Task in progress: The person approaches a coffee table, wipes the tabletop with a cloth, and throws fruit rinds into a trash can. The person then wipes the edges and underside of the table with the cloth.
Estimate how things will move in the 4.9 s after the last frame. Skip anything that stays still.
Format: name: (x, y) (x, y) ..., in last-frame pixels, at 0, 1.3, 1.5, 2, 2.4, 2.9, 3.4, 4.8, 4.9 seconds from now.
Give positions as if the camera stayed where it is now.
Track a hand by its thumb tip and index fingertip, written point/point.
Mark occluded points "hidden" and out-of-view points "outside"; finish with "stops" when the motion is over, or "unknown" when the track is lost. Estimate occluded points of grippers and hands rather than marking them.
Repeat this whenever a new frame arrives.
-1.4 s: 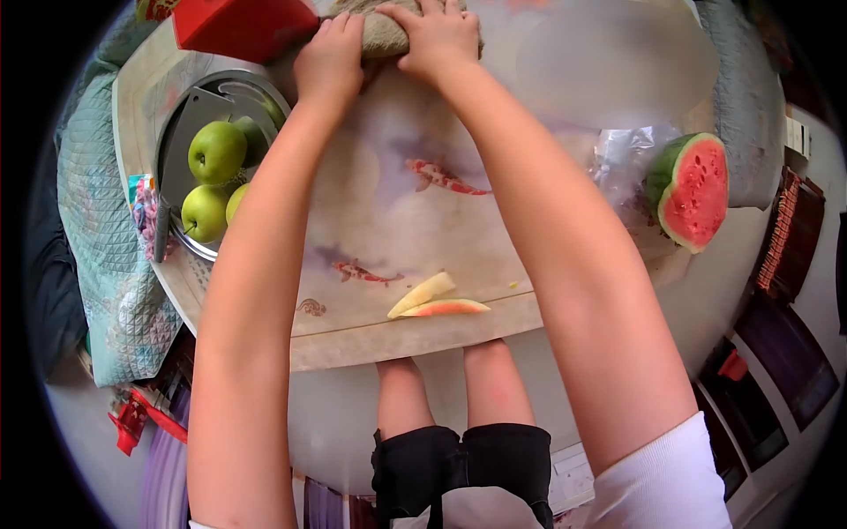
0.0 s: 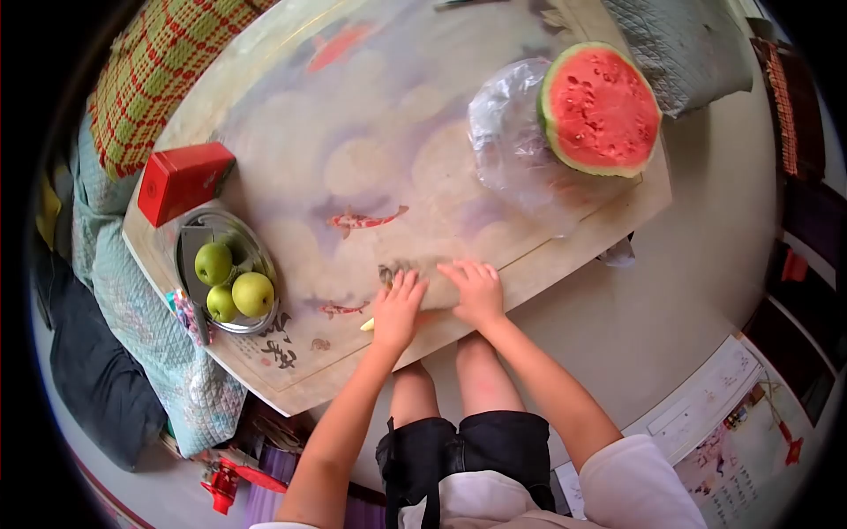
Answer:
gray-brown and orange cloth: (430, 284) (582, 282) (596, 283) (667, 217) (632, 180) (489, 279) (639, 207) (417, 270) (420, 272)
watermelon rinds: (369, 324) (369, 324) (369, 324) (369, 324) (369, 324) (369, 324) (369, 324) (395, 332) (393, 334)
clear plastic wrap: (516, 139) (516, 139) (499, 153) (543, 177) (545, 163) (536, 185) (537, 166) stops
left hand: (409, 300)/(423, 277) (554, 246)/(559, 228) (562, 200)/(568, 194) (593, 201)/(603, 187) (626, 182)/(634, 176) (601, 245)/(614, 237) (606, 263)/(620, 255) (399, 335)/(396, 328) (395, 338)/(391, 331)
right hand: (459, 293)/(441, 261) (595, 306)/(611, 292) (611, 304)/(625, 293) (671, 235)/(682, 229) (624, 207)/(642, 190) (505, 288)/(505, 258) (622, 227)/(644, 213) (424, 299)/(429, 272) (429, 302)/(435, 273)

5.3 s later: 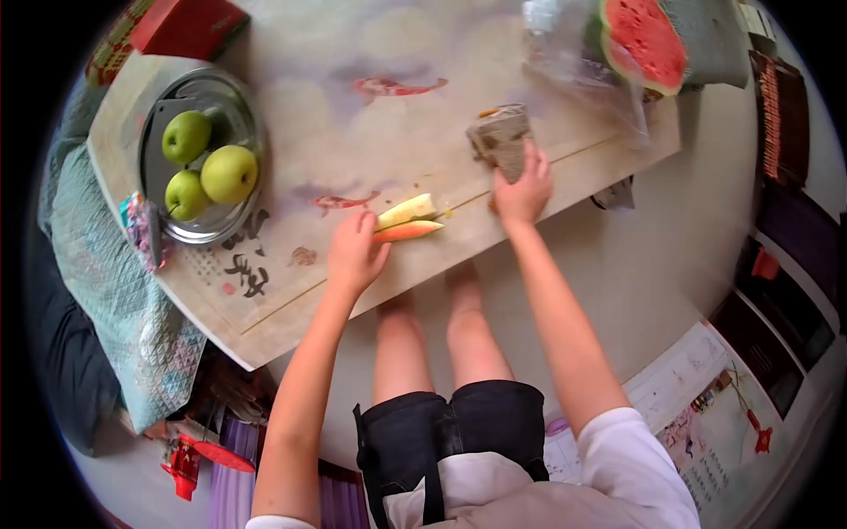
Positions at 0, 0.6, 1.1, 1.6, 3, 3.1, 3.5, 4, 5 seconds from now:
gray-brown and orange cloth: (502, 142) (504, 140) (517, 164) (517, 164) (517, 164) (517, 164) (517, 164) (487, 161) (346, 236)
watermelon rinds: (408, 220) (409, 217) (376, 204) (629, 212) (572, 264) (565, 276) (511, 309) (447, 308) (380, 333)
black trash can: (613, 194) (613, 194) (613, 194) (613, 194) (553, 246) (540, 259) (479, 294) (418, 311) (361, 335)
left hand: (387, 244)/(379, 221) (410, 228)/(396, 224) (380, 215)/(380, 214) (653, 212)/(649, 212) (557, 279)/(550, 266) (543, 295)/(533, 282) (485, 341)/(469, 328) (438, 354)/(422, 347) (377, 376)/(365, 372)
right hand: (499, 168)/(527, 139) (505, 172)/(532, 141) (598, 221)/(607, 205) (619, 243)/(620, 240) (611, 253)/(609, 249) (615, 250)/(614, 245) (561, 215)/(587, 184) (475, 173)/(496, 138) (340, 246)/(334, 217)

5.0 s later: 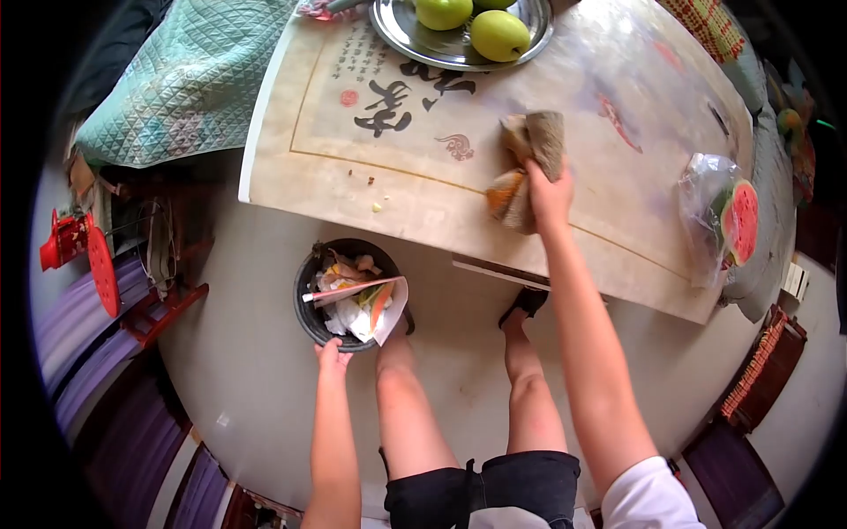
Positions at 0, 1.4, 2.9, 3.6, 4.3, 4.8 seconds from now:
gray-brown and orange cloth: (527, 165) (304, 252) (391, 150) (418, 182) (283, 205) (397, 111)
watermelon rinds: (379, 304) hidden (370, 265) (360, 258) (352, 255) (346, 252)
black trash can: (348, 295) (322, 257) (353, 257) (336, 257) (319, 268) (323, 257)
left hand: (340, 341)/(326, 329) (333, 281)/(321, 274) (334, 296)/(323, 287) (321, 287)/(310, 278) (321, 288)/(309, 279) (310, 284)/(300, 276)
right hand: (525, 164)/(539, 144) (317, 271)/(287, 242) (375, 153)/(402, 119) (415, 172)/(459, 147) (297, 222)/(273, 183) (395, 94)/(426, 78)

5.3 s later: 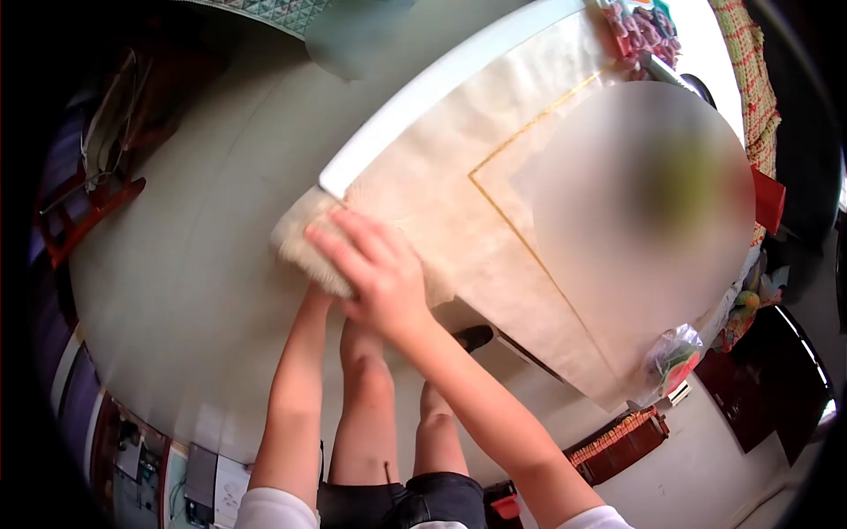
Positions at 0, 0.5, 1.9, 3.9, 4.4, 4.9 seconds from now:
gray-brown and orange cloth: (324, 241) (438, 347) (510, 385) hidden hidden (492, 268)
black trash can: (341, 240) (341, 233) (378, 260) stops
translucent plastic table cover: (529, 251) (529, 251) (613, 313) hidden hidden (632, 318)
left hand: (343, 257)/(333, 234) (333, 239)/(324, 225) (390, 218)/(368, 204) unknown
right hand: (351, 279)/(323, 232) (448, 369)/(458, 343) (513, 390)/(530, 371) unknown

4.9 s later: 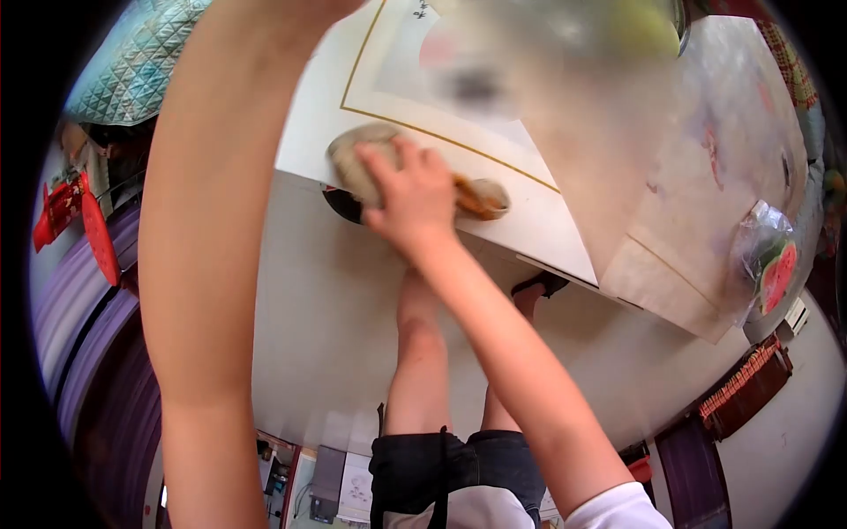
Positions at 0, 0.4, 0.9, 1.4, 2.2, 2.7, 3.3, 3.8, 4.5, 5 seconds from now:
gray-brown and orange cloth: (384, 165) (422, 337) (631, 248) (578, 340) (438, 202) (385, 302) (627, 251) (564, 169) (375, 237) (374, 188)
translucent plastic table cover: (635, 179) (594, 167) (582, 168) (591, 175) (627, 186) (644, 179) (561, 155) stops
right hand: (360, 217)/(345, 168) (442, 336)/(422, 290) (653, 255)/(659, 240) (596, 356)/(613, 334) (401, 203)/(401, 172) (388, 328)/(383, 299) (650, 271)/(669, 263) (541, 182)/(593, 164) (417, 256)/(411, 205) (388, 225)/(386, 192)

